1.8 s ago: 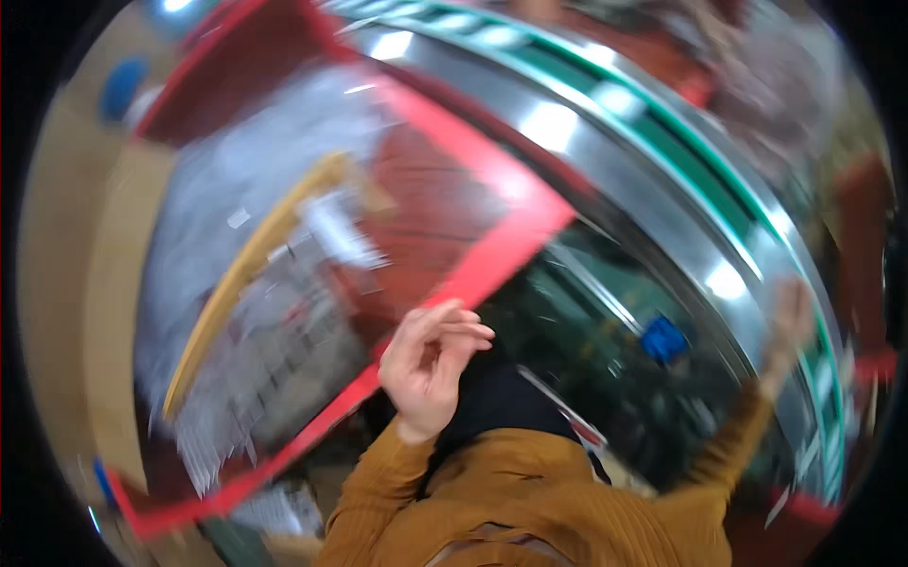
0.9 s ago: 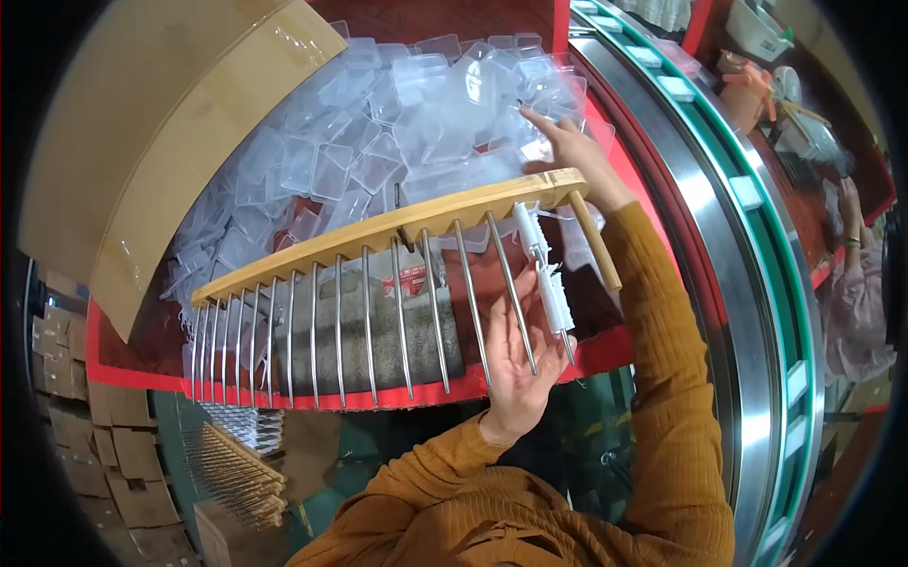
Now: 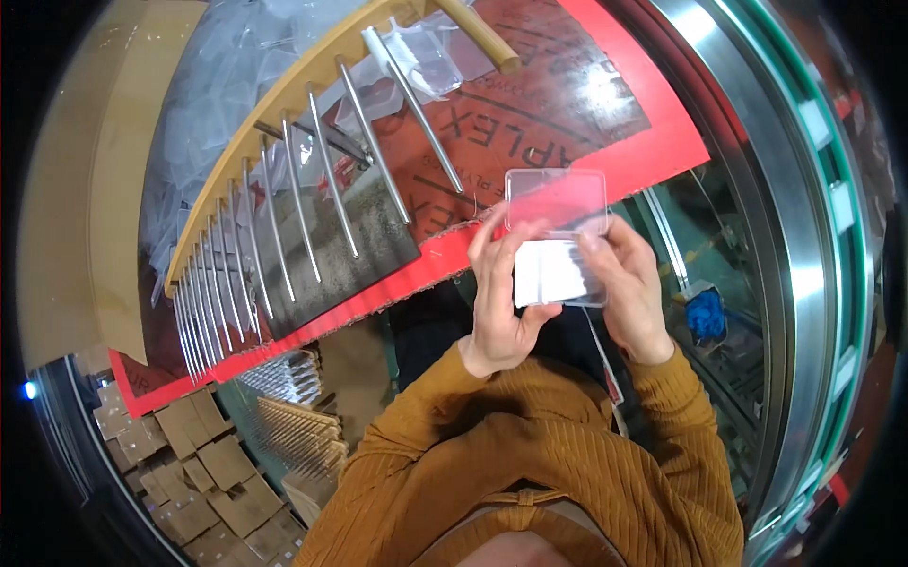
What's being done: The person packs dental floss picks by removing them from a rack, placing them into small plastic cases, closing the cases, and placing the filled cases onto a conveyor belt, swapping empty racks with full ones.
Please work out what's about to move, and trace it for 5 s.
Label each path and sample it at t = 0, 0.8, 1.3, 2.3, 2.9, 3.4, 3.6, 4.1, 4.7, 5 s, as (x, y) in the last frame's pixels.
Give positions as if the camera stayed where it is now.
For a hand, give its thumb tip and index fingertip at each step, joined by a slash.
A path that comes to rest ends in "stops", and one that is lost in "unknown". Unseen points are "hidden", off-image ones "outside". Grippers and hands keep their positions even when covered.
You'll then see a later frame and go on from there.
wooden rack with metal rods: (284, 163) (284, 163) (284, 163) (284, 163) (284, 163) (294, 231) (301, 262) (318, 321) (324, 481) (333, 481)
clear hinged plastic case: (556, 238) (570, 282) (600, 254) (585, 311) (498, 362) (753, 369) (829, 410) hidden hidden hidden
bunch of white floss picks: (548, 272) (469, 436) (628, 321) hidden hidden hidden hidden hidden hidden hidden
bunch of white floss picks: (390, 52) (377, 101) (582, 324) (586, 346) hidden hidden hidden hidden hidden hidden
left hand: (553, 318)/(496, 213) (356, 145)/(338, 84) (589, 378)/(554, 290) (556, 379)/(545, 316) (492, 374)/(491, 315) (605, 440)/(635, 383) (499, 366)/(503, 323) (288, 427)/(251, 418) (299, 523)/(291, 519) (373, 489)/(371, 481)
right hand: (582, 242)/(580, 237) (595, 282)/(589, 276) (641, 248)/(614, 221) (648, 260)/(619, 223) (498, 375)/(516, 347) (750, 401)/(771, 392) (838, 415)/(834, 420) (564, 267)/(522, 231) (411, 488)/(402, 482) (384, 491)/(381, 488)

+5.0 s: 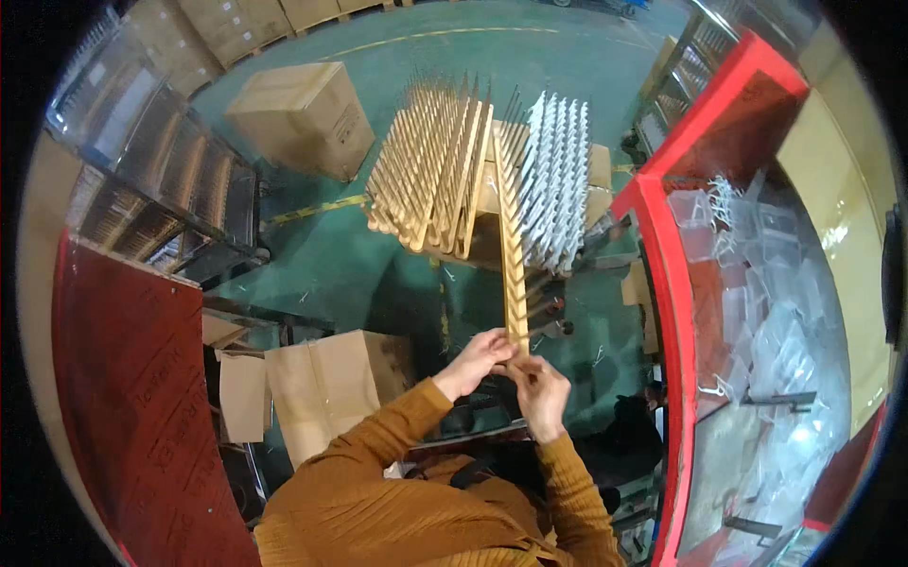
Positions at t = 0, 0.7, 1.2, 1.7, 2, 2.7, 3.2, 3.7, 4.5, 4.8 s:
wooden rack with metal rods: (511, 234) (498, 176) stops
wooden rack loaded with floss picks: (532, 177) (532, 177) (534, 178) (532, 274) (577, 379) outside (729, 561) (797, 517) (793, 486) (759, 490)
left hand: (513, 339)/(518, 330) (493, 263)/(492, 264) (517, 254)/(513, 252) (511, 396)/(515, 385) (514, 340)/(520, 323) (702, 438)/(660, 469) (747, 440)/(708, 468) (797, 427)/(764, 448) (781, 402)/(750, 417) (791, 388)/(801, 380)
right hand: (515, 367)/(520, 363) (545, 400)/(549, 388) (538, 396)/(541, 382) (497, 396)/(499, 387) (582, 488)/(585, 485) outside outside outside outside outside

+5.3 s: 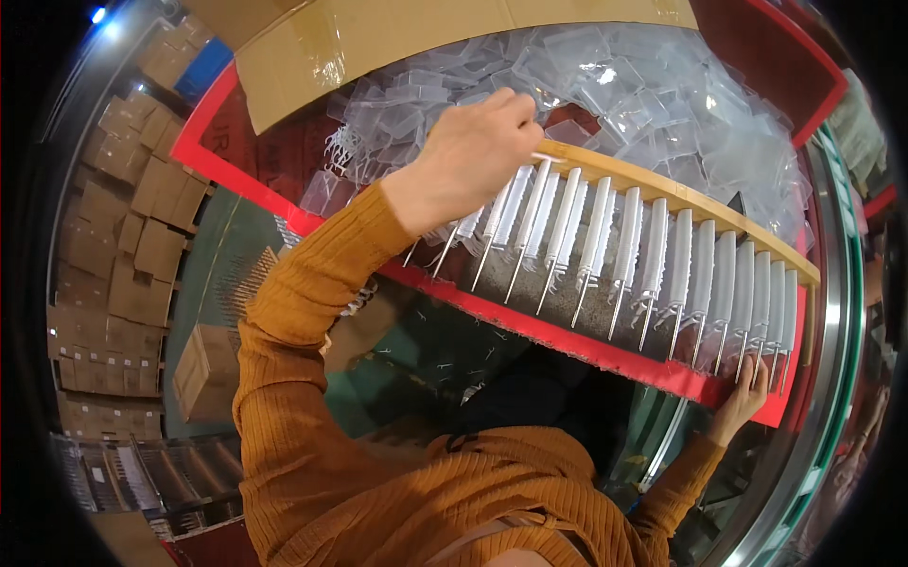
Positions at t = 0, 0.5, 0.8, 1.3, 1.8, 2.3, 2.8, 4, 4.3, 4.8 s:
clear hinged plastic case: hidden hidden hidden hidden hidden hidden hidden (516, 479) (459, 483) (501, 473)
bunch of white floss picks: hidden hidden hidden hidden hidden (340, 354) (320, 363) (501, 498) (451, 505) (489, 494)
single white floss pick: (543, 157) (557, 303) (558, 371) hidden hidden hidden hidden hidden hidden hidden
left hand: (526, 152)/(522, 144) (521, 392)/(527, 380) (533, 380)/(535, 370) (390, 232)/(376, 196) (359, 256)/(365, 213) (341, 378)/(334, 332) (327, 389)/(319, 317) (463, 521)/(445, 465) (322, 309)/(315, 251) (309, 361)/(334, 285)
right hand: (751, 361)/(750, 352) (543, 403)/(551, 379) (569, 395)/(575, 383) (616, 319)/(613, 323) (817, 307)/(824, 287) (744, 364)/(755, 345) (757, 362)/(768, 346) (536, 486)/(523, 479) (477, 490)/(475, 484) (519, 483)/(515, 478)

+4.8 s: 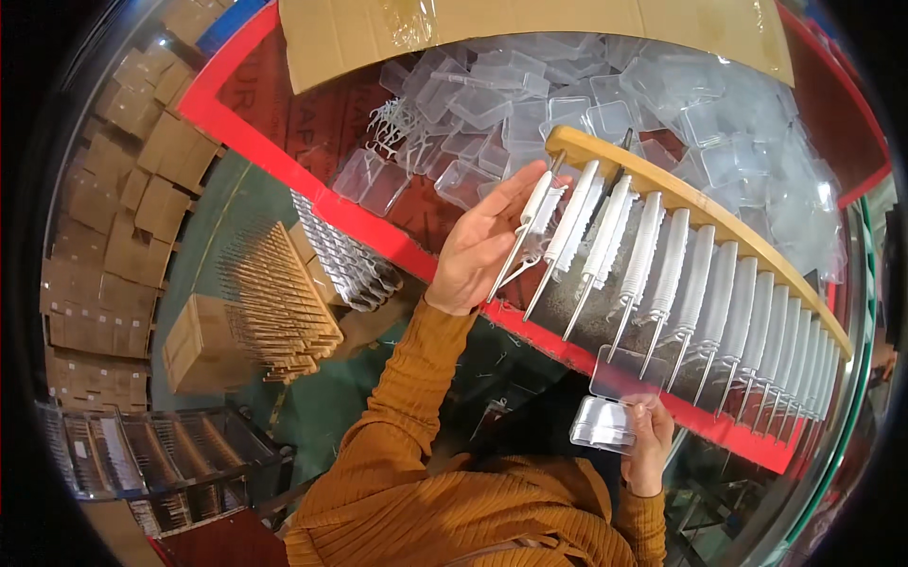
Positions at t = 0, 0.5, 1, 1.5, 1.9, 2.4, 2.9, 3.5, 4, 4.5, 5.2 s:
clear hinged plastic case: (617, 400) (602, 379) (639, 423) (655, 460) (686, 509) (682, 497) (666, 483) outside hidden hidden hidden
clear hinged plastic case: hidden hidden hidden hidden hidden hidden hidden (835, 434) hidden hidden (729, 504)
bunch of white floss picks: (603, 424) (587, 402) hidden hidden hidden hidden hidden hidden hidden hidden hidden
bunch of white floss picks: (539, 204) (500, 405) (636, 446) (643, 489) (673, 540) (663, 513) hidden hidden hidden hidden hidden
bunch of white floss picks: hidden hidden hidden hidden hidden hidden hidden hidden hidden (567, 311) (523, 355)
left hand: (517, 234)/(544, 166) (506, 415)/(499, 347) (621, 478)/(670, 431) (601, 522)/(641, 440) (635, 544)/(674, 523) (629, 526)/(671, 465) (647, 488)/(686, 451) (673, 557)/(712, 539) (446, 275)/(445, 252) (550, 340)/(568, 281) (531, 384)/(519, 309)
right hand: (639, 406)/(629, 405) (639, 383)/(612, 367) (679, 436)/(645, 412) (701, 467)/(663, 443) (735, 515)/(685, 487) (718, 500)/(728, 473) (645, 493)/(685, 479) outside (786, 531)/(785, 536) (810, 345)/(820, 323) (731, 502)/(738, 486)

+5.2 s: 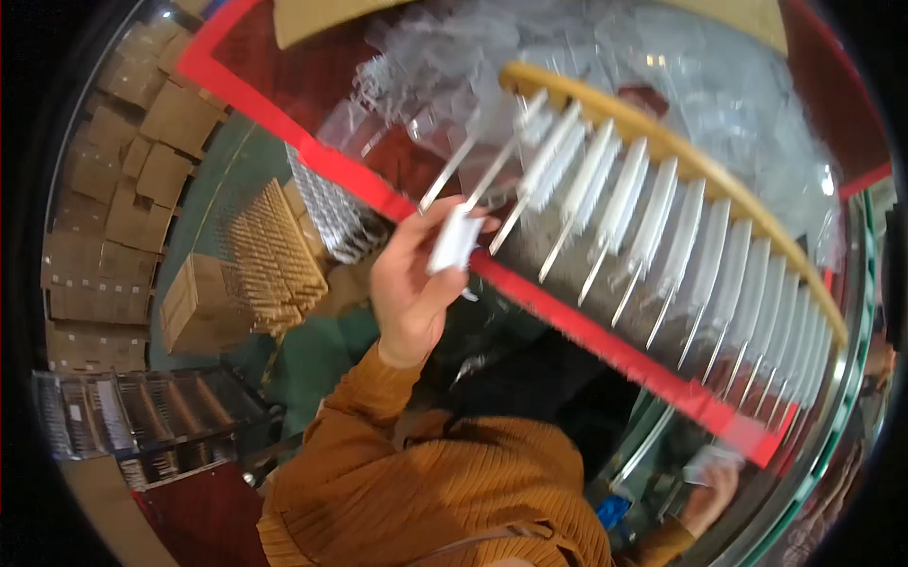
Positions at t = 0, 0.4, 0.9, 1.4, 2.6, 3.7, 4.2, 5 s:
clear hinged plastic case: (714, 465) (573, 377) (576, 358) (570, 392) (652, 424) outside hidden hidden
bunch of white floss picks: (454, 241) (535, 371) (563, 387) (571, 414) hidden hidden hidden hidden
bunch of white floss picks: (531, 120) (523, 129) (513, 139) (504, 149) (615, 433) hidden hidden hidden
left hand: (461, 270)/(453, 197) (517, 371)/(543, 321) (460, 259)/(468, 183) (482, 157)/(511, 117) (579, 451)/(611, 374) (602, 519)/(656, 501) (319, 351)/(312, 323) (411, 410)/(415, 337)
right hand: (718, 471)/(726, 453) (567, 410)/(576, 368) (602, 360)/(585, 364) (612, 391)/(599, 389) (686, 404)/(689, 375) outside outside (739, 487)/(754, 472)

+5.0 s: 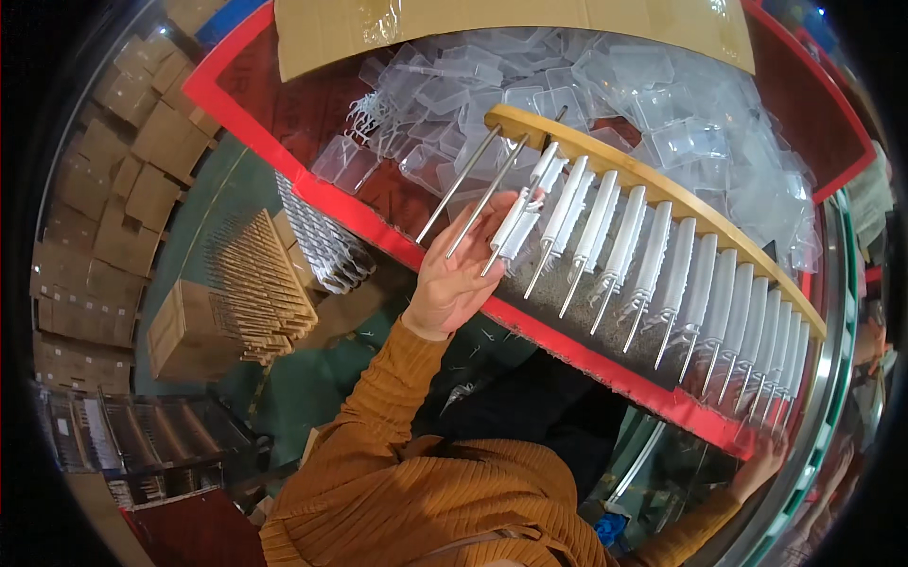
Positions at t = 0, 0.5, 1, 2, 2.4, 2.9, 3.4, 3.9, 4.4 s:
clear hinged plastic case: hidden (586, 393) (561, 372) (589, 389) (585, 399) (608, 405) (618, 403) (624, 412) (611, 438)
bunch of white floss picks: (515, 227) (530, 393) (550, 396) (573, 415) hidden hidden hidden hidden hidden
bunch of white floss picks: (546, 170) hidden hidden (497, 254) (596, 436) (606, 433) (612, 430) (612, 433) hidden
left hand: (509, 259)/(516, 191) (527, 411)/(537, 348) (503, 376)/(487, 269) (475, 259)/(497, 219) (581, 452)/(614, 418) (579, 470)/(613, 421) (569, 448)/(599, 387) (574, 445)/(594, 374) (588, 445)/(616, 415)
right hand: (770, 432)/(781, 418) (593, 410)/(596, 396) (579, 377)/(566, 374) (613, 396)/(601, 376) (641, 409)/(596, 384) (648, 414)/(617, 392) (678, 412)/(648, 374) (664, 425)/(671, 383) (586, 450)/(633, 438)

